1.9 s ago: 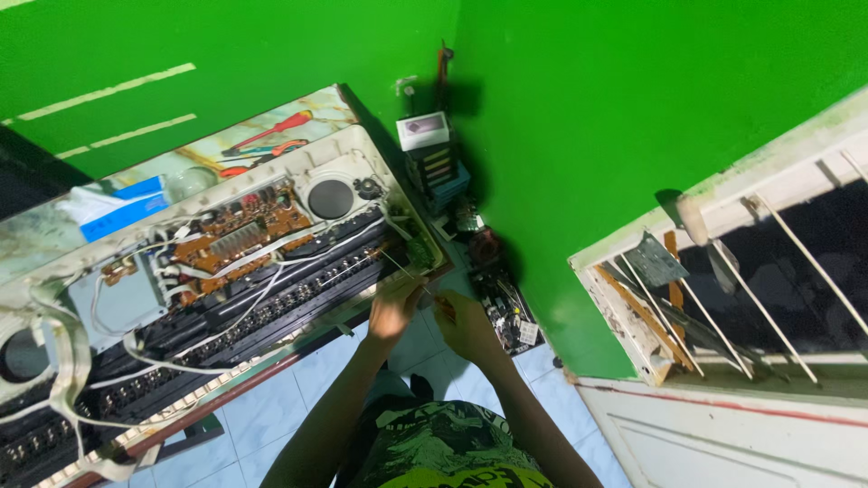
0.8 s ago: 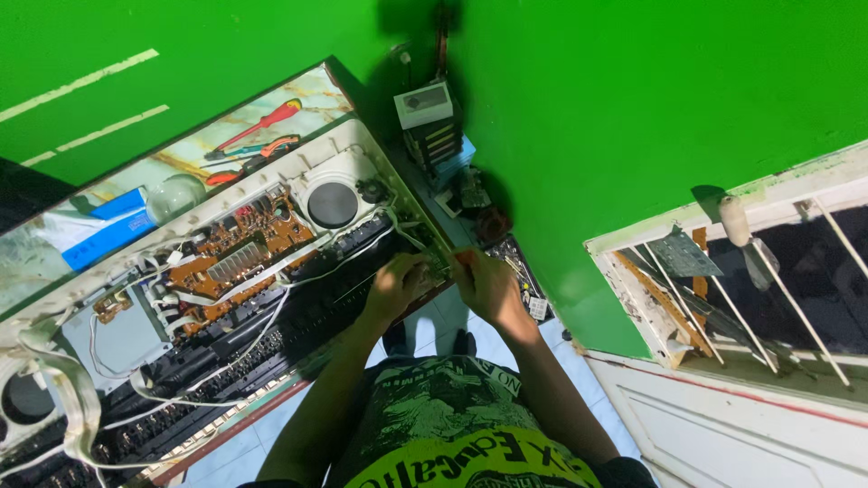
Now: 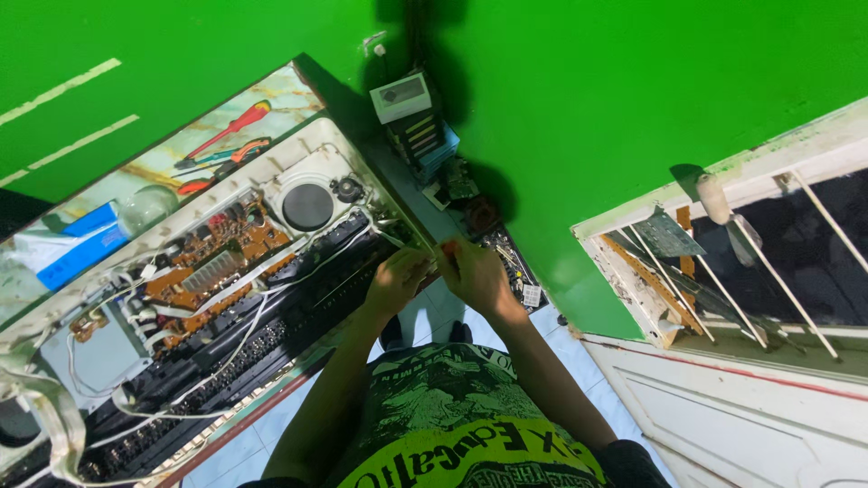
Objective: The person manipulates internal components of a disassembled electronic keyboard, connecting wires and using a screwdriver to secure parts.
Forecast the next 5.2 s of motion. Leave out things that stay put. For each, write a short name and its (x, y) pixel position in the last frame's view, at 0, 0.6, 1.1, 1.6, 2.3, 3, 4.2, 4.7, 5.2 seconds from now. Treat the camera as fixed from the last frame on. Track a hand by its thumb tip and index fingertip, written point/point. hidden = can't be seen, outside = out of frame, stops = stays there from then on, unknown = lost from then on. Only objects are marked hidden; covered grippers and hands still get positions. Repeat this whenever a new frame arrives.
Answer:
orange-handled long screwdriver: (446, 252) (444, 258) (443, 258) (436, 260) (430, 259) hidden hidden hidden hidden
right hand: (438, 254)/(443, 249) (437, 261)/(440, 257) (438, 263)/(441, 254) (430, 265)/(430, 253) (429, 260)/(442, 258) (431, 271)/(433, 258) (432, 260)/(443, 261) (435, 267)/(440, 252) (435, 243)/(449, 244)

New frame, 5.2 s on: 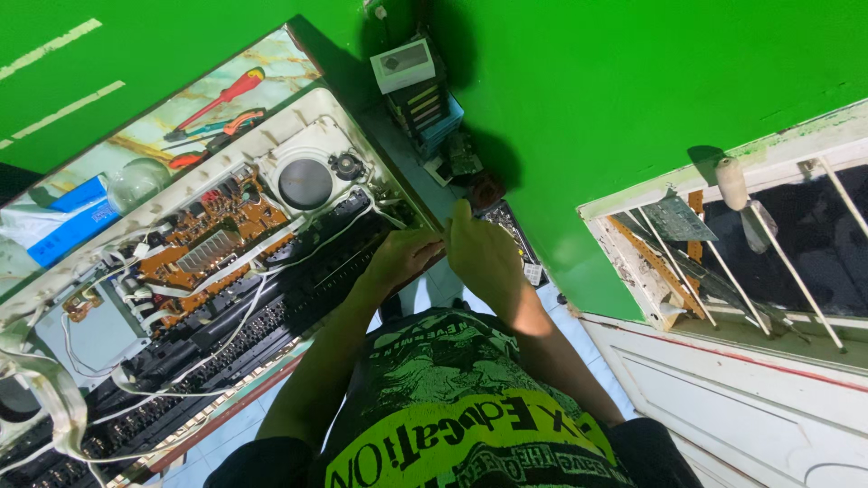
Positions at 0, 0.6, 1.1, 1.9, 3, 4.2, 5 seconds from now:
right hand: (444, 221)/(458, 223) (436, 230)/(454, 229) (434, 237)/(448, 234) (441, 242)/(454, 238) (433, 240)/(438, 230) (438, 246)/(451, 233) (439, 239)/(451, 228)

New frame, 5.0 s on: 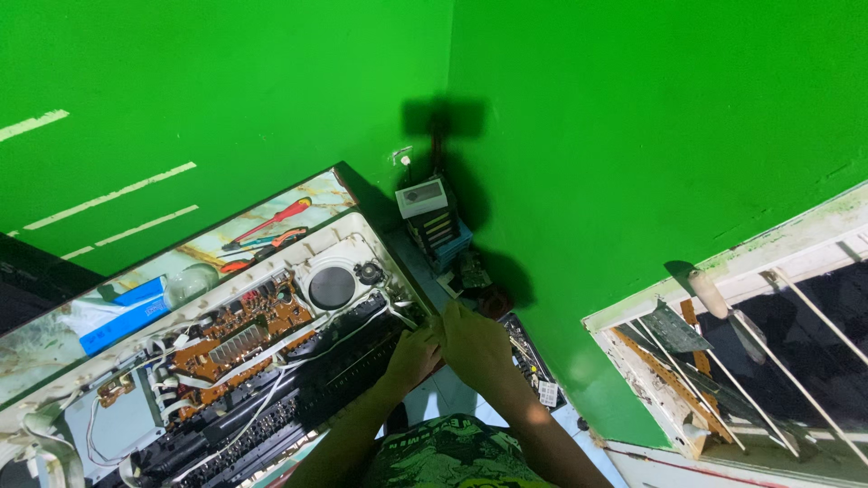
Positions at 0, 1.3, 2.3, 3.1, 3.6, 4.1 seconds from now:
right hand: (444, 333)/(454, 322) (446, 328)/(454, 320) (420, 326)/(423, 309) (432, 330)/(437, 319) stops

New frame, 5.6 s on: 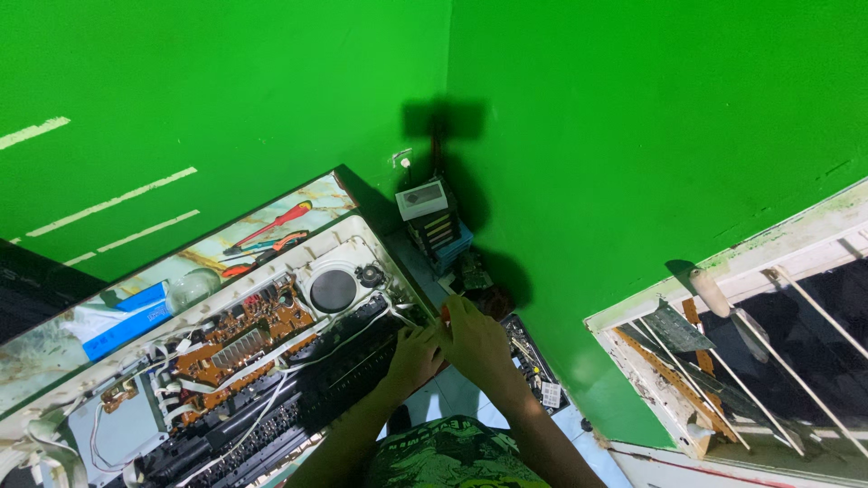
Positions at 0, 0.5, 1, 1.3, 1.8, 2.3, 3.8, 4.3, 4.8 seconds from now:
right hand: (437, 324)/(448, 311) (438, 328)/(447, 309) (435, 324)/(446, 314) (438, 322)/(451, 309) (428, 322)/(437, 310) (431, 313)/(439, 303) (437, 315)/(447, 312) (428, 316)/(443, 301) (424, 317)/(428, 303)

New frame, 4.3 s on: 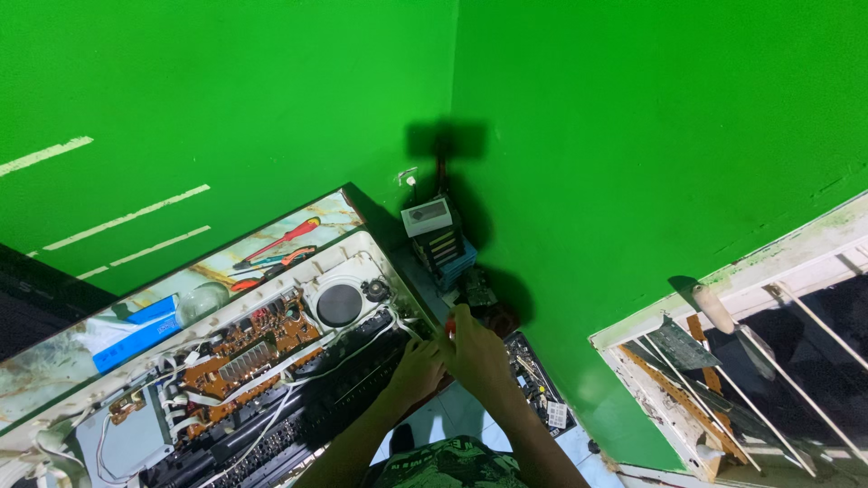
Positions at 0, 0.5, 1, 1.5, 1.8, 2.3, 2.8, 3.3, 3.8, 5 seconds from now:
orange-handled long screwdriver: (450, 327) (443, 324) (431, 324) (352, 341) (296, 361) (247, 341) (217, 257) (208, 256) (211, 272) (215, 291)
clear plastic cup: (203, 301) (203, 301) (203, 301) (203, 301) (203, 301) (203, 301) (203, 301) (203, 301) (213, 310) (178, 333)
left hand: (447, 369)/(447, 356) (450, 366)/(447, 348) (386, 340)/(392, 346) (335, 371)/(340, 369) (303, 411)/(305, 407) (240, 400)/(244, 397) (183, 320)/(184, 321) (203, 313)/(201, 313) (213, 323)/(212, 324) (162, 348)/(157, 337)
right hand: (438, 333)/(453, 319) (434, 334)/(438, 320) (448, 315)/(451, 318) (362, 365)/(358, 353) (325, 399)/(310, 400) (264, 393)/(255, 396) (232, 300)/(235, 294) (214, 287)/(215, 270) (226, 301)/(223, 288) (208, 316)/(210, 313)

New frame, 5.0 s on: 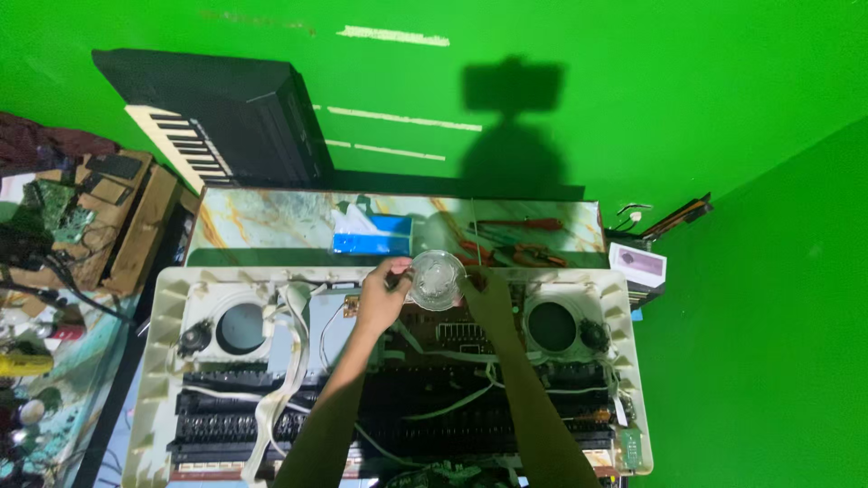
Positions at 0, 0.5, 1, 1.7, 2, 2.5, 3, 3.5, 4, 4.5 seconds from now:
orange-handled long screwdriver: (479, 258) (475, 222) (471, 218) (476, 220) (473, 219) (461, 284) (454, 404) outside outside outside
clear plastic cup: (435, 279) (440, 247) (439, 242) (443, 252) (441, 252) (440, 234) stops
left hand: (409, 278)/(408, 262) (416, 243)/(414, 236) (420, 250)/(418, 235) (424, 259)/(420, 252) (420, 255)/(414, 250) (438, 298)/(436, 282) (443, 401)/(448, 379) outside outside outside
right hand: (460, 278)/(458, 272) (459, 246)/(458, 247) (455, 241)/(456, 236) (453, 257)/(463, 246) (461, 246)/(463, 242) (450, 307)/(448, 298) (440, 432)/(439, 410) outside outside outside

